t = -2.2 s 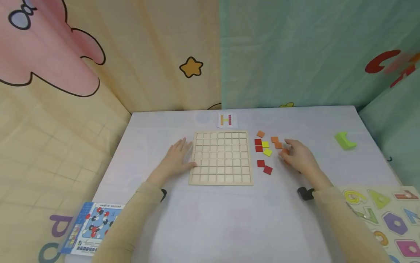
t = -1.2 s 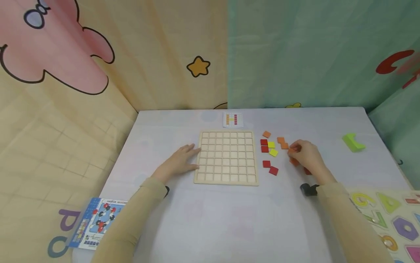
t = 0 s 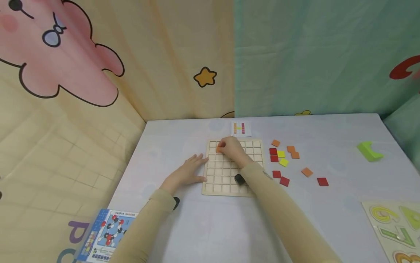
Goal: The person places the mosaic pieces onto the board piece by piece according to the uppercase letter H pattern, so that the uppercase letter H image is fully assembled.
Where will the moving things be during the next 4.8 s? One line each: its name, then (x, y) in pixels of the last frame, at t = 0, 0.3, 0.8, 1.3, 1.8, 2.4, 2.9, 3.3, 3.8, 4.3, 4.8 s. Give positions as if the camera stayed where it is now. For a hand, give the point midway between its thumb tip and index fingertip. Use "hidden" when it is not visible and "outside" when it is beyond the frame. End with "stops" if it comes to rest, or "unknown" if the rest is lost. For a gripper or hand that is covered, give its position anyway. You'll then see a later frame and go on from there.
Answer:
orange square tile: (295, 155) (295, 155) (295, 155) (295, 155) (295, 155) (296, 157) (277, 154) (236, 151) (219, 154) stops
right hand: (217, 149) (218, 147) (274, 140) (298, 147) (295, 152) (297, 157) (277, 154) (235, 151) (217, 153) (218, 155) (218, 157)

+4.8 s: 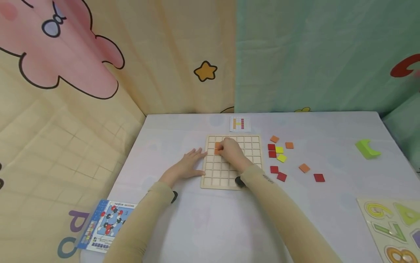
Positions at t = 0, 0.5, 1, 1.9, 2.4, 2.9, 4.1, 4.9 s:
orange square tile: (304, 168) (304, 168) (304, 168) (303, 167) (274, 161) (227, 156) (218, 158) (218, 158)
right hand: (217, 152) (259, 150) (300, 160) (300, 168) (272, 161) (224, 156) (217, 158) (285, 140)

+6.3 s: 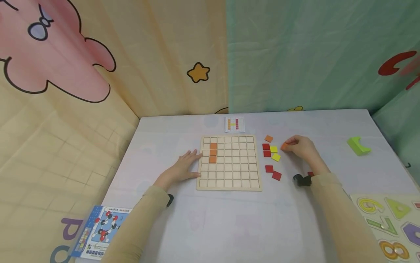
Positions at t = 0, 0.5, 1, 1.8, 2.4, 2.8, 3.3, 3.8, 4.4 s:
orange square tile: (285, 147) (242, 155) (216, 161) (212, 166) stops
right hand: (284, 146) (240, 154) (214, 161) (211, 166) (217, 158) (256, 135) (269, 135) stops

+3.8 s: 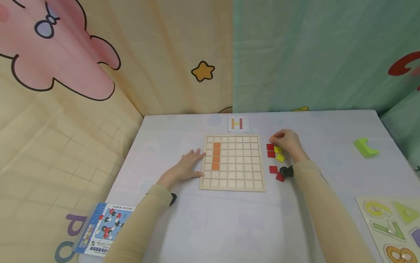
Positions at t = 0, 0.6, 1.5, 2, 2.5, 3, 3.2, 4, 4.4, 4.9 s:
orange square tile: (273, 140) (273, 137) (219, 168) (215, 173) stops
right hand: (273, 139) (272, 137) (218, 168) (213, 173) (213, 173) (214, 174) (217, 171) (280, 152) (282, 156) (281, 160)

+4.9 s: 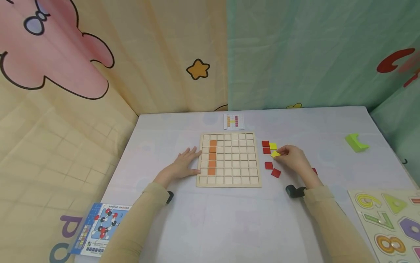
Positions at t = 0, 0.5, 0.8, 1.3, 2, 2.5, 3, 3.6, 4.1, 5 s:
yellow square tile: (276, 154) (274, 155) (259, 150) (225, 154) (220, 156) stops
yellow square tile: (273, 146) (273, 146) (273, 146) (273, 146) (273, 146) (273, 146) (273, 146) (275, 147) (269, 147) (228, 156)
right hand: (276, 156) (275, 155) (260, 150) (225, 153) (219, 156) (246, 145) (277, 143) (275, 147) (268, 147) (227, 154)

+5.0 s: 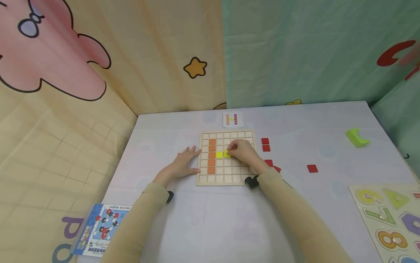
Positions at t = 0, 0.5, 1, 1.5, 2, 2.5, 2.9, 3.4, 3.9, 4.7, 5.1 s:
red square tile: (277, 169) (277, 169) (277, 169) (277, 169) (275, 170) (275, 169) (272, 168) (249, 141) (236, 136) (234, 141) (234, 140)
right hand: (226, 153) (226, 154) (236, 148) (273, 159) (274, 169) (274, 172) (273, 169) (248, 142) (235, 136) (232, 139) (248, 137)

